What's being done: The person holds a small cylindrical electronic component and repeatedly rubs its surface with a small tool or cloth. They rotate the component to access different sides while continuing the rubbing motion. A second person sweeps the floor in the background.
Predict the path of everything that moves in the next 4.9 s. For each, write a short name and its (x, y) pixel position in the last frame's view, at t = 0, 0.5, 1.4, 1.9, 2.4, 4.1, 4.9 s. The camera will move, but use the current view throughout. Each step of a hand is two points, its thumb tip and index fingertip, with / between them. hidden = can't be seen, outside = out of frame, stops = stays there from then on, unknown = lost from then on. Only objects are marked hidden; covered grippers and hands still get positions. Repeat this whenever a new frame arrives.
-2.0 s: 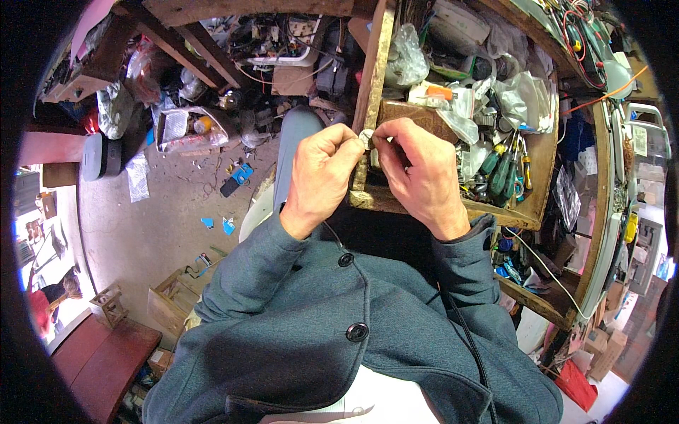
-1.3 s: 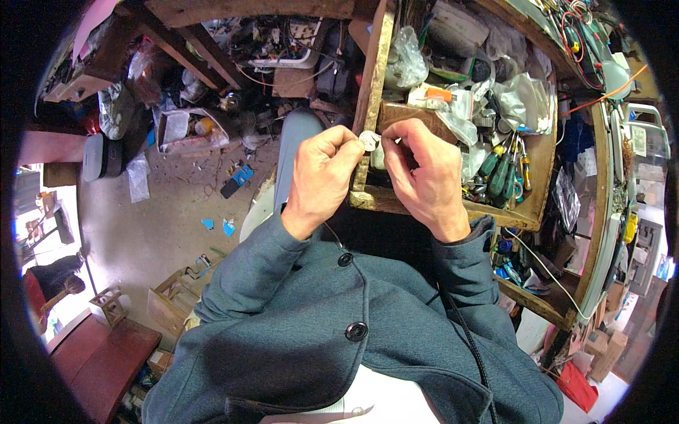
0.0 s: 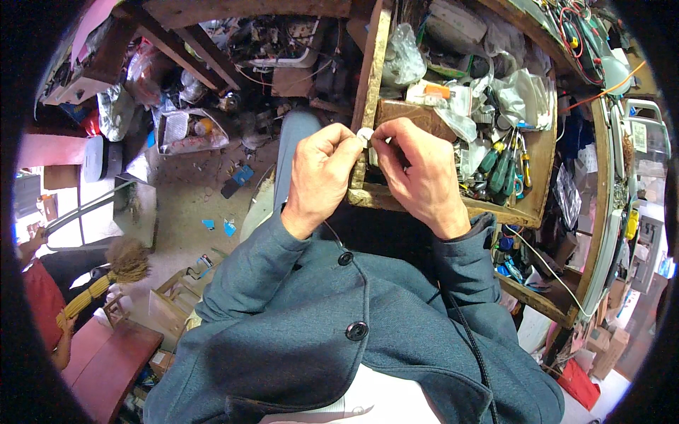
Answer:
small thin metal blade: (368, 139) (369, 140) (368, 140) (368, 139) (369, 139) (369, 137) (382, 132)
right hand: (379, 144)/(386, 139) (379, 145)/(385, 140) (377, 145)/(385, 139) (377, 144)/(385, 139) (378, 143)/(385, 138) (378, 142)/(385, 137) (392, 127)/(395, 124)

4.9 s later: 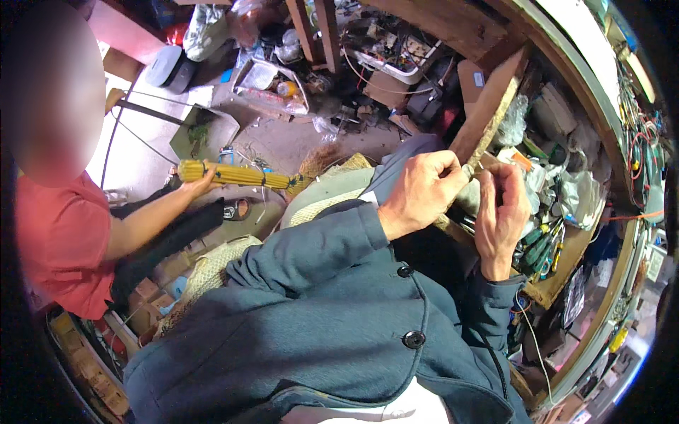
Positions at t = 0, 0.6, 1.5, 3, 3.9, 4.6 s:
small round silver component: (468, 171) (351, 136) (391, 169) (391, 189) hidden hidden
small thin metal blade: (476, 173) (502, 238) (493, 231) stops
left hand: (464, 167)/(452, 183) (353, 134)/(350, 144) (391, 169)/(382, 176) (396, 197)/(388, 193) (406, 209)/(412, 199) (407, 221)/(413, 212)
right hand: (486, 173)/(489, 171) (504, 240)/(507, 235) (495, 236)/(501, 229) stops

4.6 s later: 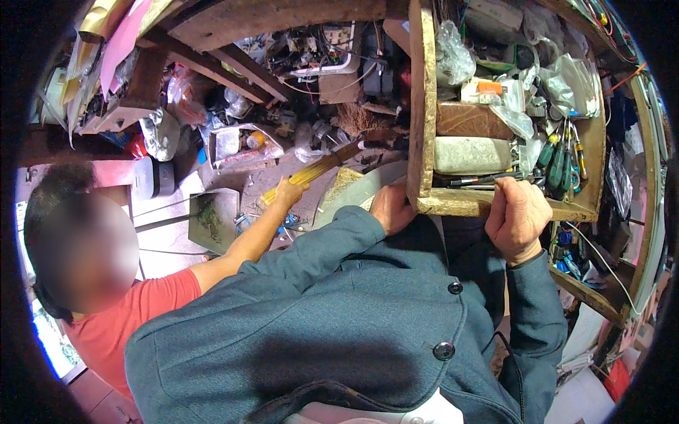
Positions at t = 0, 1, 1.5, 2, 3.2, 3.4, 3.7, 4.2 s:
left hand: (417, 205)/(419, 193) (418, 205)/(421, 195) (419, 206)/(421, 195) (415, 214)/(420, 195) (411, 204)/(406, 191) (410, 204)/(404, 192) (409, 206)/(405, 191) (411, 206)/(409, 185)

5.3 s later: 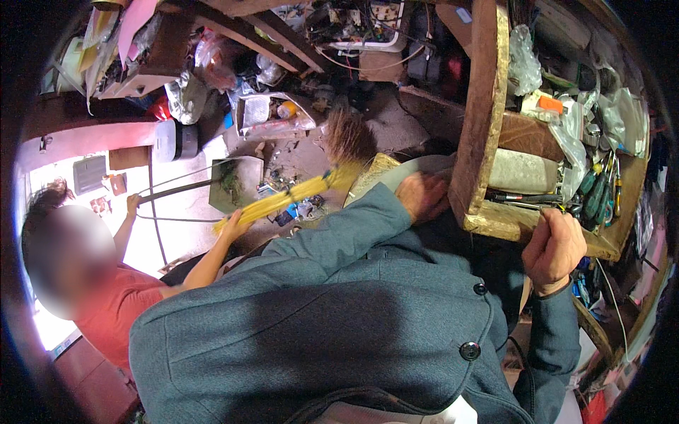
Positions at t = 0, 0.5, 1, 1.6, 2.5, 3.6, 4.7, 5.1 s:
small round silver component: hidden hidden hidden hidden hidden hidden (536, 93) (473, 81)
small thin metal blade: (539, 211) (536, 213) (535, 202) (468, 194) (468, 205) (463, 153) (575, 62) (507, 87)
left hand: (446, 199)/(443, 186) (446, 201)/(443, 184) (433, 172)/(429, 162) (437, 172)/(432, 166) (432, 167)/(428, 163) (426, 147)/(421, 144) (529, 78)/(534, 94) (469, 85)/(467, 94)
right hand: (543, 215)/(546, 206) (541, 218)/(545, 207) (540, 206)/(542, 199) (489, 204)/(473, 185) (473, 212)/(471, 191) (475, 156)/(472, 150) (581, 78)/(580, 72) (521, 96)/(522, 92)

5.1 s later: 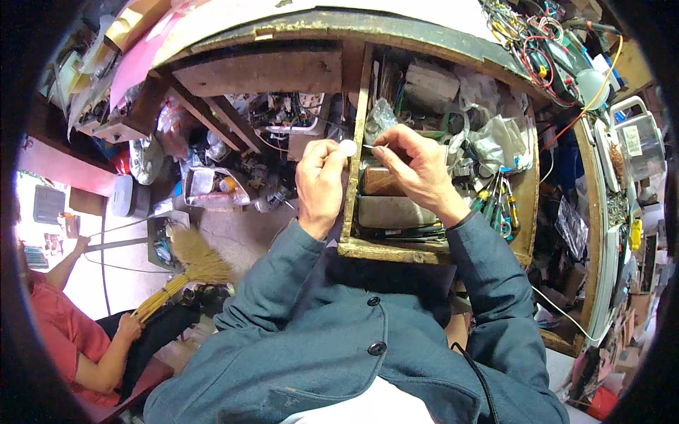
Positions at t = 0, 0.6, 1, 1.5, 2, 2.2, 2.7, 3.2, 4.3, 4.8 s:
small round silver component: (348, 147) (351, 165) stops
small thin metal blade: (369, 146) (358, 164) (358, 166) stops
left hand: (344, 150)/(345, 158) (347, 167)/(348, 174) (346, 167)/(347, 174) (342, 169)/(347, 172) (344, 170)/(346, 176) (344, 171)/(346, 176) (343, 170)/(346, 175) (343, 171)/(347, 174) (347, 167)/(347, 176) (348, 166)/(348, 176)
right hand: (380, 150)/(383, 147) (363, 163)/(371, 162) (363, 167)/(370, 164) (362, 166)/(372, 164) (363, 166)/(372, 165) (364, 168)/(370, 167) stops

